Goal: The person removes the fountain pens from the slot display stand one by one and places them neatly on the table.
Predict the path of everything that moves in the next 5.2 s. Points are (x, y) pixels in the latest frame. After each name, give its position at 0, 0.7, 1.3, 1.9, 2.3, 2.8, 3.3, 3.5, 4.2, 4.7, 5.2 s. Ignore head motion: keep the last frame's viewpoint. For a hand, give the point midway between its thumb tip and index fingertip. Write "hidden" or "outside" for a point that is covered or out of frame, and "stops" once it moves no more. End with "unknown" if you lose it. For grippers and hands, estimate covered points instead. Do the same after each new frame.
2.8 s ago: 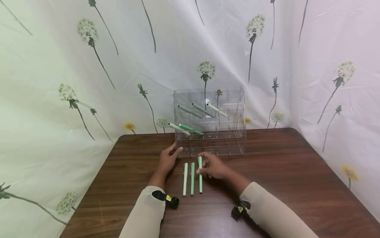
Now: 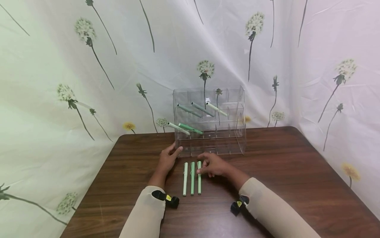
bright green fountain pen: (191, 129) (191, 129) (191, 129) (191, 129) (191, 129) (191, 129) (191, 128) (191, 128) (190, 127) (190, 121) (191, 115)
right hand: (190, 164) (190, 161) (188, 149) (186, 135) (185, 128) (183, 127) (179, 127) (179, 127) (179, 126) (179, 119) (180, 114)

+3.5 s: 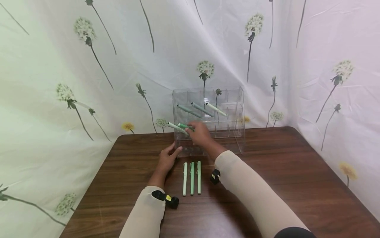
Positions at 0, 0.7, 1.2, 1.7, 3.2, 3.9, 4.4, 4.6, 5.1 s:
bright green fountain pen: (191, 128) (189, 127) (190, 121) (191, 116) (198, 142) (201, 148) (206, 159) (208, 164) (209, 171)
right hand: (178, 127) (179, 126) (179, 119) (180, 114) (188, 130) (192, 138) (196, 148) (198, 152) (200, 160)

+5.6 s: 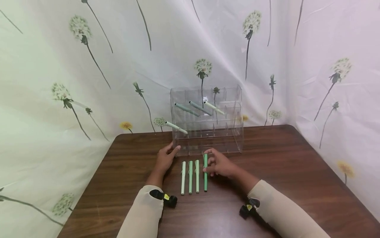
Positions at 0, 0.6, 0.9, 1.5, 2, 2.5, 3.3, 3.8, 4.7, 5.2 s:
right hand: (196, 161) (195, 163) (195, 164) (194, 166) (194, 165) (195, 164) (196, 162) (195, 159) (188, 142) (183, 134)

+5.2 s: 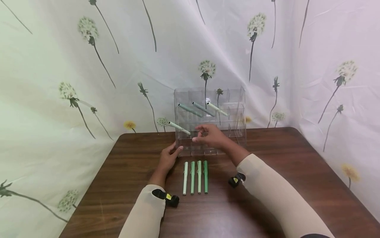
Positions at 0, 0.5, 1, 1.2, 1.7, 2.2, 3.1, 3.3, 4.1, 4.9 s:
pale mint fountain pen: (179, 128) (179, 128) (179, 128) (179, 128) (179, 127) (179, 128) (179, 127) (178, 124) (182, 116) (190, 125)
right hand: (186, 135) (180, 130) (176, 127) (175, 127) (173, 127) (171, 127) (171, 128) (169, 125) (172, 116) (181, 125)

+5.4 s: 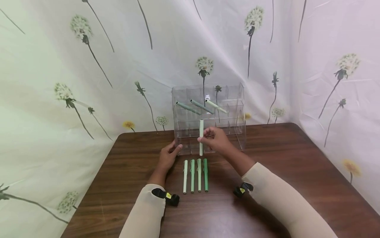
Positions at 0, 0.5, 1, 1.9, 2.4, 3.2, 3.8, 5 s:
pale mint fountain pen: (201, 138) (206, 147) (214, 154) (214, 167) (214, 171) (212, 174) stops
right hand: (193, 138) (199, 137) (206, 143) (206, 157) (205, 160) (202, 164) (202, 165) (209, 153)

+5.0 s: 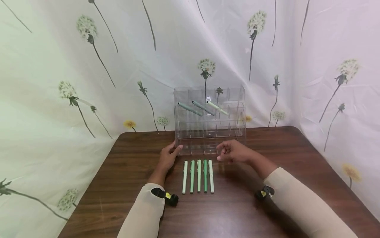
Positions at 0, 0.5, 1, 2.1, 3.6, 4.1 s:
right hand: (209, 154) (207, 134) (209, 115) (208, 106) (207, 105) (205, 105)

